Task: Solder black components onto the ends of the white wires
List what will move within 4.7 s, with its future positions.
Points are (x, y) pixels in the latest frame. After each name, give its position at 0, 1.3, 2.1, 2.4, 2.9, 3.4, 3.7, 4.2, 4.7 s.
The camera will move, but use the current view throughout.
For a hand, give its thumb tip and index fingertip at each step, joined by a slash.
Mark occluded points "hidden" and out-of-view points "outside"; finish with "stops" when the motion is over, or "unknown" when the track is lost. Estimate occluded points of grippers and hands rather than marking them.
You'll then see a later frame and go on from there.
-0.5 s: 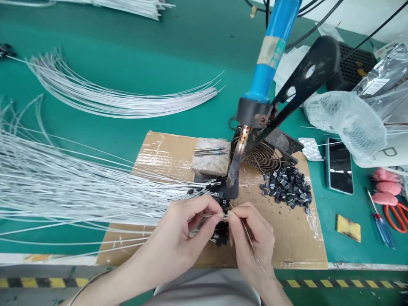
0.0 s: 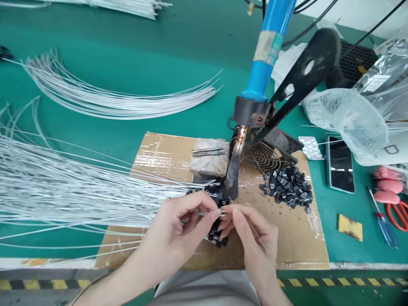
thin solder wire: (257, 235) (258, 232) (263, 232) (261, 235) (257, 236) (257, 229) (258, 231) (261, 236) (289, 236)
left hand: (218, 210)/(218, 226) (214, 213)/(215, 230) (214, 209)/(218, 224) (211, 209)/(215, 219) (211, 212)/(216, 223) (213, 212)/(217, 227) (213, 210)/(217, 224) (214, 209)/(218, 223) (210, 209)/(214, 214)
right hand: (232, 210)/(221, 212) (225, 216)/(223, 222) (227, 213)/(221, 215) (231, 211)/(223, 210) (225, 214)/(222, 215) (226, 214)/(221, 220) (228, 215)/(224, 216) (227, 213)/(222, 216) (266, 190)/(265, 192)

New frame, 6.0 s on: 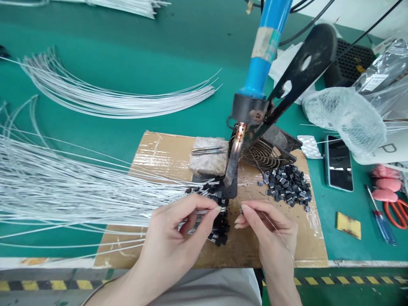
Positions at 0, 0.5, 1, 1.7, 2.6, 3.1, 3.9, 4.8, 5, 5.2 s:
thin solder wire: (275, 229) (269, 235) (269, 234) (263, 233) (262, 237) (257, 233) (258, 226) stops
pair of white wires: (201, 212) (202, 211) (203, 211) (203, 213) (204, 206) (204, 195) (203, 190) stops
small black component: (242, 210) (235, 214) (235, 213) (227, 212) (229, 203) (227, 191) stops
left hand: (210, 208)/(216, 217) (211, 208)/(216, 218) (212, 207)/(216, 218) (217, 211)/(220, 222) (218, 201)/(220, 213) (218, 192)/(220, 202) (217, 185)/(219, 197) stops
right hand: (241, 205)/(241, 205) (235, 209)/(234, 210) (234, 208)/(234, 207) (227, 209)/(228, 209) (255, 207)/(246, 198) (237, 210)/(241, 221) (238, 204)/(242, 217) stops

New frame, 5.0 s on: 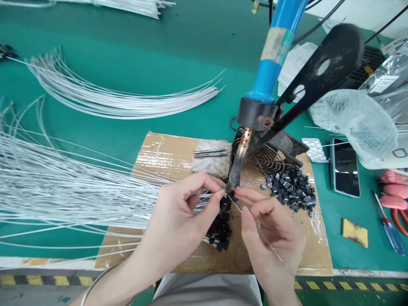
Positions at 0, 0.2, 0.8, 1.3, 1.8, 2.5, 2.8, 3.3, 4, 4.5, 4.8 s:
right hand: (241, 211)/(245, 224) (241, 210)/(245, 222) (241, 208)/(245, 222) (241, 209)/(244, 223) (241, 208)/(244, 222) (241, 206)/(244, 221) (241, 207)/(243, 221) (241, 206)/(244, 222) (239, 208)/(239, 222) stops

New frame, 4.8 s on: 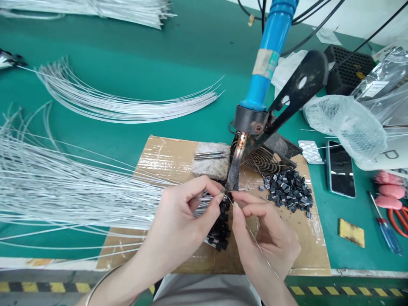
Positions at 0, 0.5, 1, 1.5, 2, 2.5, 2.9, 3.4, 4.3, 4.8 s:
thin solder wire: (254, 239) (254, 240) (254, 242) (261, 240) (306, 240) (306, 236) (304, 235) (306, 236) (329, 259) (280, 285)
pair of white wires: (205, 199) (205, 199) (205, 200) (197, 211) hidden hidden hidden hidden hidden hidden
small black component: (229, 197) (229, 197) (229, 198) (219, 200) hidden hidden hidden hidden hidden hidden
pair of white wires: hidden hidden hidden hidden hidden hidden (180, 113) (172, 109) (112, 122) (184, 243)
left hand: (217, 196)/(221, 205) (217, 196)/(221, 207) (218, 196)/(221, 206) (205, 206)/(213, 212) (170, 151)/(171, 154) (175, 103)/(171, 95) (171, 113)/(168, 107) (170, 114)/(167, 106) (99, 128)/(99, 138) (154, 225)/(145, 249)
right hand: (235, 207)/(235, 219) (235, 207)/(234, 218) (234, 209)/(235, 220) (262, 204)/(263, 212) (289, 199)/(288, 209) (288, 198)/(288, 205) (286, 197)/(287, 204) (285, 197)/(287, 204) (323, 214)/(302, 212) (236, 252)/(242, 267)

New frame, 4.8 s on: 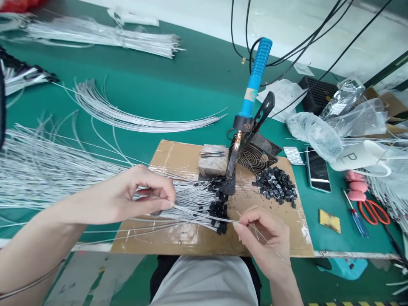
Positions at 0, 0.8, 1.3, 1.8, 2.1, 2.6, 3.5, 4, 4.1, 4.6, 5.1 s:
thin solder wire: (266, 241) (260, 234) (268, 236) (251, 235) (248, 231) (253, 212) (249, 208) (250, 208) (250, 208) (252, 214) (251, 214)
pair of white wires: (194, 213) (197, 213) (196, 194) (200, 209) (217, 212) (206, 204) (209, 201) stops
right hand: (234, 221)/(238, 232) (234, 215)/(237, 230) (251, 215)/(250, 227) (231, 215)/(233, 226) (230, 213)/(231, 223) (258, 198)/(229, 202) (228, 199)/(225, 204) (229, 198)/(224, 204) (228, 198)/(225, 203) (229, 198)/(224, 203) (230, 198)/(225, 198)

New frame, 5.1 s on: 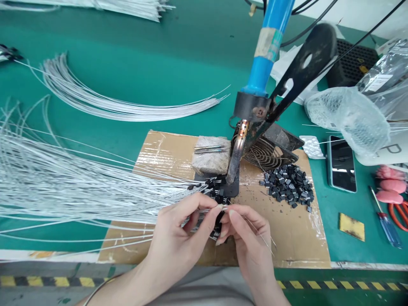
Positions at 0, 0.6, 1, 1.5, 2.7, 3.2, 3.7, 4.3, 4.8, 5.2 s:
thin solder wire: (260, 235) (257, 233) (259, 228) (262, 230) (260, 233) (287, 226) (298, 235) (268, 233) (265, 236) (270, 257)
small black component: (262, 183) (262, 183) (262, 183) (262, 183) (262, 183) (262, 184) (263, 191) (228, 211) (226, 212) (229, 206)
right hand: (231, 211)/(226, 210) (228, 211)/(225, 213) (230, 215)/(228, 219) (233, 211)/(227, 215) (233, 213)/(223, 215) (262, 184)/(261, 186) (262, 189)/(264, 193) (229, 207)/(228, 209) (228, 206)/(227, 209) (256, 207)/(237, 192)

